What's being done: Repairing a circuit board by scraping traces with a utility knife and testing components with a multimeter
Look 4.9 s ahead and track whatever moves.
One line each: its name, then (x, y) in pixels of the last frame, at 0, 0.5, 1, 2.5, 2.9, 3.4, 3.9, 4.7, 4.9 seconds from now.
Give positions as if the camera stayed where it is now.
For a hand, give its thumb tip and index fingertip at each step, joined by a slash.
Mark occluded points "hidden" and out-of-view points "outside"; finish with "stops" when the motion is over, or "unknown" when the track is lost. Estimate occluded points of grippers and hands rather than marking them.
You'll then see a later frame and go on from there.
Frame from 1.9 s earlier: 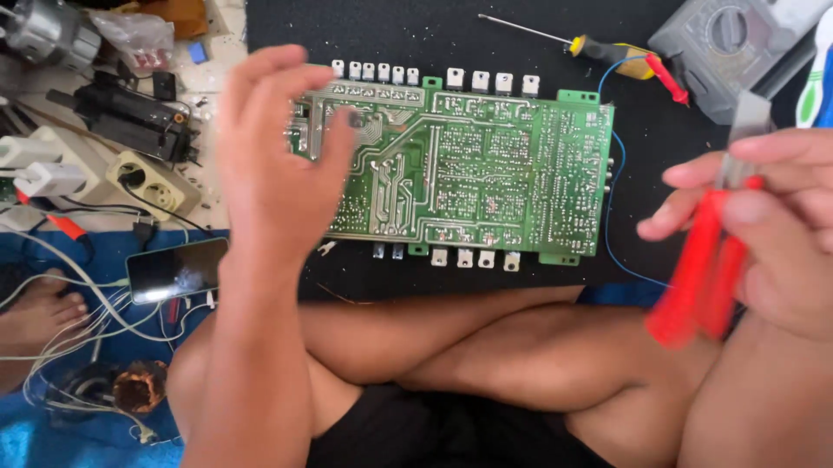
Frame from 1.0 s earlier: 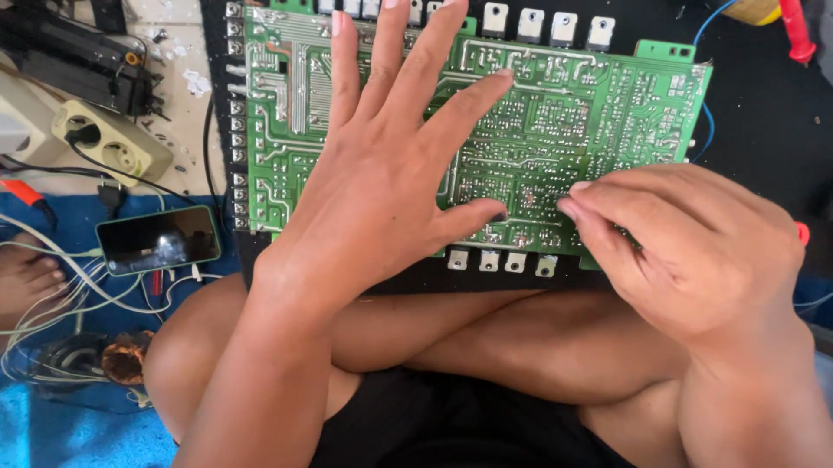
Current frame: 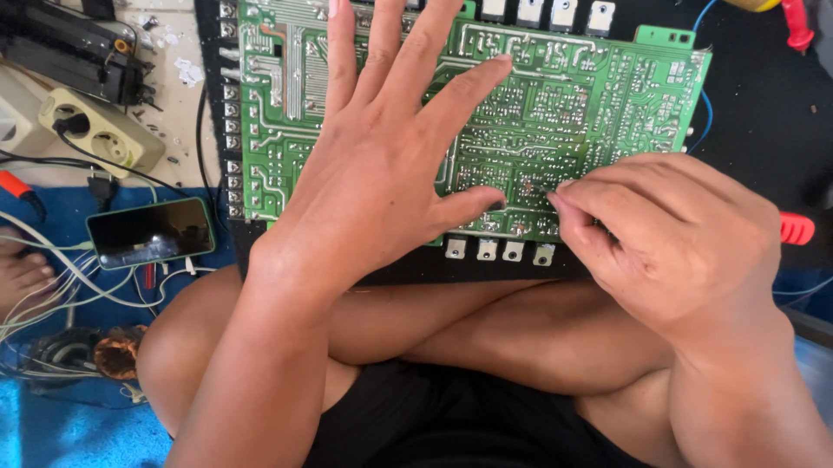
red utility knife: (794, 229) (691, 228) (608, 227) (749, 283) stops
right hand: (580, 186)/(575, 195) (585, 188)/(583, 179) (563, 190)/(565, 181) (557, 196)/(560, 196) (554, 198)/(556, 191) (548, 194)/(554, 189) (550, 195)/(557, 194) stops

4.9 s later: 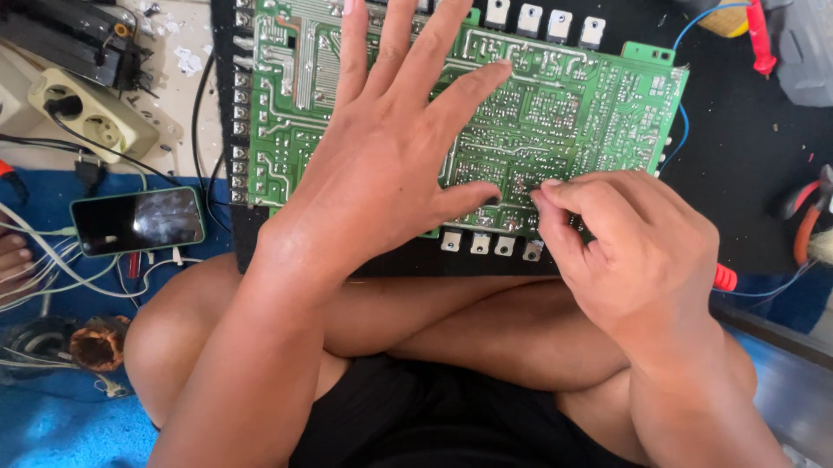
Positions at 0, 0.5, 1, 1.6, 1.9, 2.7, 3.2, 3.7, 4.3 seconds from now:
right hand: (551, 190)/(557, 193) (557, 202)/(551, 198) (559, 205)/(547, 198) stops

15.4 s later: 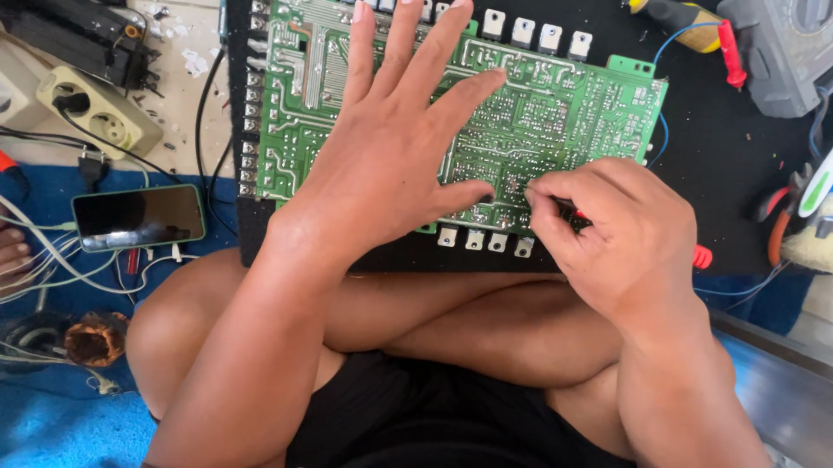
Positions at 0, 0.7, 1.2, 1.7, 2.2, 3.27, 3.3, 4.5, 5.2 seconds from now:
red utility knife: (702, 257) (704, 254) (702, 254) (704, 254) (705, 177) (687, 180) (687, 178) (748, 64) (744, 75)
left hand: (479, 182)/(491, 70) (483, 181)/(493, 68) (479, 184)/(492, 71) (479, 185)/(492, 70) (479, 184)/(493, 69) (475, 173)/(495, 73) (474, 172)/(494, 74) outside outside
right hand: (550, 198)/(540, 193) (550, 201)/(540, 198) (548, 202)/(540, 197) (547, 204)/(542, 199) (670, 136)/(691, 138) (742, 83)/(768, 73) (747, 81)/(774, 69) outside (696, 8)/outside

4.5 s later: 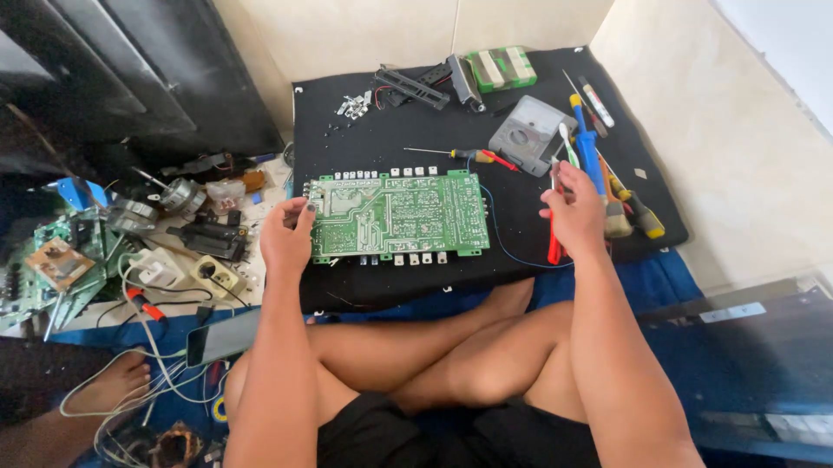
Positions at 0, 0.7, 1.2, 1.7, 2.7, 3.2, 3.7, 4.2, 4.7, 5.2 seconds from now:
red utility knife: (556, 218) (544, 222) (533, 225) (539, 230) stops
red multimeter probe with blue lead: (501, 161) (501, 161) (501, 161) (407, 269) (449, 302) (469, 317) (490, 333) (459, 280) (453, 298) (376, 280)
black multimeter probe with brown lead: hidden hidden hidden hidden hidden hidden hidden (540, 330) (650, 325) (530, 244)
left hand: (313, 213)/(305, 205) (301, 222)/(290, 214) (348, 226)/(338, 208) (423, 261)/(433, 247) (416, 261)/(417, 260) (465, 341)/(479, 322) (493, 360)/(501, 351) (469, 291)/(473, 293) (464, 312)/(465, 313) (370, 262)/(373, 238)
right hand: (545, 193)/(563, 165) (515, 206)/(513, 198) (516, 232)/(514, 218) (476, 289)/(467, 272) (594, 290)/(588, 289) (562, 293)/(554, 285) (548, 297)/(545, 289) (520, 321)/(523, 310) (628, 297)/(629, 291) (597, 233)/(533, 229)

